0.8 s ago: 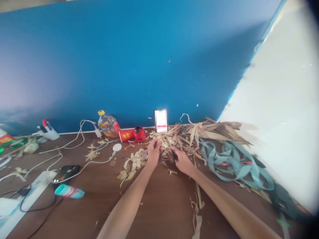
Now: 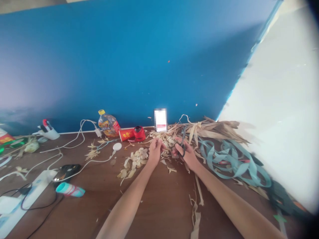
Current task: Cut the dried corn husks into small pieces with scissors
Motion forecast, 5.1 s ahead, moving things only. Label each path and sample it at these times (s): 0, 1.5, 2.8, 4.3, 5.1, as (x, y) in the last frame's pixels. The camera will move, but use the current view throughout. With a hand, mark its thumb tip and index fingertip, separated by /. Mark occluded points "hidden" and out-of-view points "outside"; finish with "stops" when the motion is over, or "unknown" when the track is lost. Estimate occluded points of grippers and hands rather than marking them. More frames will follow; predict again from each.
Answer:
black-handled scissors: (182, 145) (185, 148) (178, 144) (173, 148) (171, 152)
left hand: (161, 140)/(161, 144) (180, 152)/(181, 148) (175, 148)/(174, 151) (161, 141)/(161, 147) (159, 140)/(160, 147)
right hand: (176, 147)/(176, 139) (180, 147)/(183, 141) (178, 148)/(178, 140) (174, 152)/(172, 145) (171, 155)/(168, 149)

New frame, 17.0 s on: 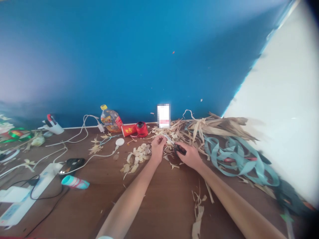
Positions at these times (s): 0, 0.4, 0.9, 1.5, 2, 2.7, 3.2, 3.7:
black-handled scissors: (176, 147) (177, 147) (183, 143) (186, 139) (201, 133) (206, 117) (208, 106) (193, 114)
long frayed dried corn husk: (197, 125) (197, 125) (197, 125) (197, 125) (197, 126) (196, 118) (191, 107) (178, 123)
left hand: (166, 138)/(166, 139) (166, 138)/(166, 139) (163, 135)/(161, 133) (143, 146)/(143, 146) (156, 145)/(156, 146) (170, 141)/(170, 142) (172, 128)/(172, 113) (176, 124)/(178, 125)
right hand: (179, 151)/(175, 144) (179, 151)/(175, 145) (182, 146)/(181, 140) (187, 144)/(187, 137) (199, 136)/(204, 127) (200, 121)/(201, 116) (200, 117)/(200, 107) (189, 124)/(185, 115)

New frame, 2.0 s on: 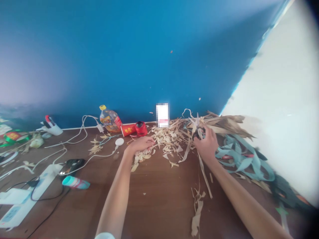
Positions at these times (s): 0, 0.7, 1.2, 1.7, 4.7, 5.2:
black-handled scissors: (199, 131) (204, 116) (205, 105) (191, 113) (196, 108) (176, 124)
long frayed dried corn husk: (195, 124) (194, 117) (189, 106) (177, 122) (189, 112) (172, 125)
left hand: (155, 144)/(155, 145) (169, 140)/(169, 141) (171, 127)/(170, 112) (174, 123)/(177, 124) (150, 121)/(155, 128) (175, 124)/(173, 129)
right hand: (197, 134)/(202, 126) (199, 119)/(199, 115) (197, 116)/(198, 106) (187, 123)/(184, 113) (189, 114)/(192, 109) (177, 131)/(172, 122)

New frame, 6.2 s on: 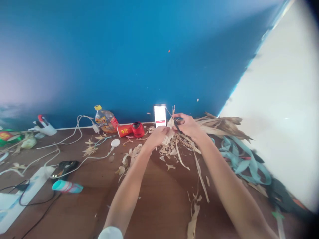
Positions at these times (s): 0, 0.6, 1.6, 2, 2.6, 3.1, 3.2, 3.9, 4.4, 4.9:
black-handled scissors: (175, 121) (175, 122) (173, 118) (173, 123) (175, 125) (176, 129) (176, 129) (177, 129) (172, 123) (174, 122)
long frayed dried corn husk: (170, 127) (170, 127) (168, 132) (167, 133) (165, 125) (168, 123) (168, 124) (168, 128) stops
left hand: (169, 128)/(168, 136) (166, 129)/(163, 136) (163, 122)/(164, 126) (162, 123)/(164, 127) (161, 122)/(163, 128) (164, 124)/(165, 131) (164, 125)/(165, 132) (164, 126)/(164, 132) (168, 128)/(168, 129) (168, 127)/(167, 130)
right hand: (173, 129)/(172, 117) (176, 130)/(173, 122) (171, 126)/(170, 118) (172, 129)/(169, 124) (173, 132)/(170, 124) (173, 136)/(169, 132) (174, 136)/(171, 132) (174, 135)/(172, 133) (167, 129)/(169, 125) (172, 128)/(171, 124)

